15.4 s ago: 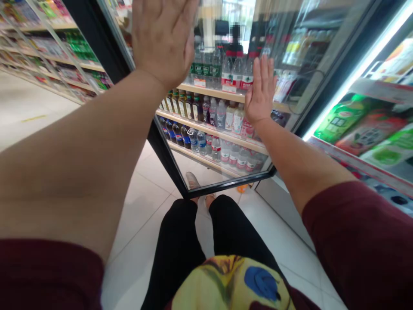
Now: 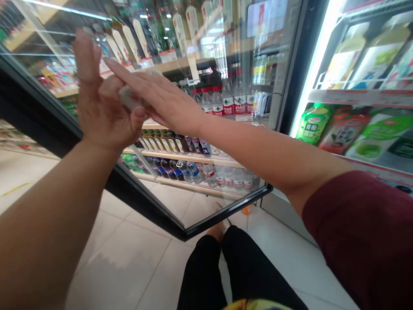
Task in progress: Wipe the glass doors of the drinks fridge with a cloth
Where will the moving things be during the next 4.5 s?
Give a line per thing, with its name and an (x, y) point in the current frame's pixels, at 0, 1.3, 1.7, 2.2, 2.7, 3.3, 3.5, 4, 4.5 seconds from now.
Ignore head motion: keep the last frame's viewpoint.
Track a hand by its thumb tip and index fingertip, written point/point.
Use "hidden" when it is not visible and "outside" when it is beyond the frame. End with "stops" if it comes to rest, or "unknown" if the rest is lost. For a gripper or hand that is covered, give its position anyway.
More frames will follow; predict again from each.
beige patterned cloth: (131, 96) (190, 14) (172, 12) (164, 36) (172, 22) outside (223, 5) outside outside
right hand: (135, 106)/(112, 76) (190, 22)/outside (185, 45)/(154, 13) (180, 63)/(148, 36) (192, 55)/(161, 29) (220, 28)/outside (228, 35)/outside (265, 32)/outside (289, 12)/outside

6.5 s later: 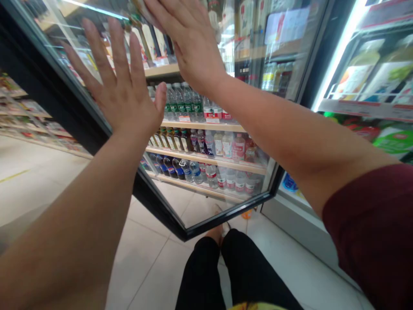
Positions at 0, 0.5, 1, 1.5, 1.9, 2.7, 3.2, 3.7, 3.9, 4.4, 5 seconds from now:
beige patterned cloth: (169, 10) (164, 6) (203, 3) (235, 1) (264, 10) (291, 87) (286, 95) (241, 7) (225, 20) (185, 21) (138, 50)
left hand: (169, 97)/(135, 34) (168, 97)/(136, 34) (171, 99)/(134, 32) (166, 99)/(135, 33) (161, 105)/(134, 34) (160, 106)/(134, 31) (167, 103)/(135, 34) (163, 105)/(135, 34) (163, 105)/(137, 34) (163, 102)/(135, 32) (165, 89)/(160, 64)
right hand: (176, 37)/(142, 2) (170, 28)/outside (204, 10)/outside (239, 19)/outside (261, 44)/(255, 11) (280, 100)/(284, 83) (274, 113)/(278, 94) (242, 48)/(237, 7) (226, 51)/(211, 11) (191, 46)/(157, 12) (164, 66)/(141, 22)

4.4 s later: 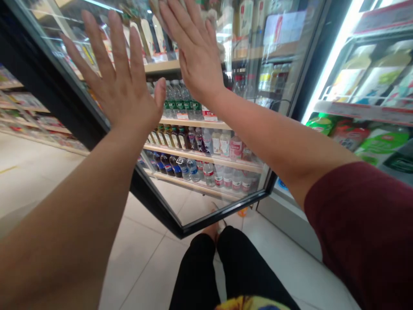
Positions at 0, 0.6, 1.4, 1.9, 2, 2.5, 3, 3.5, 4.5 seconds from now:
beige patterned cloth: (184, 17) (135, 44) (150, 138) (160, 139) (177, 155) (194, 138) (183, 110) (123, 74) (119, 69)
left hand: (161, 97)/(133, 25) (162, 84)/(158, 59) (172, 153)/(176, 138) (184, 154)/(180, 133) (190, 165)/(199, 152) (207, 156)/(218, 141) (207, 137)/(210, 113) (160, 109)/(158, 75) (160, 109)/(158, 74)
right hand: (190, 42)/(156, 6) (162, 60)/(139, 16) (220, 103)/(211, 81) stops

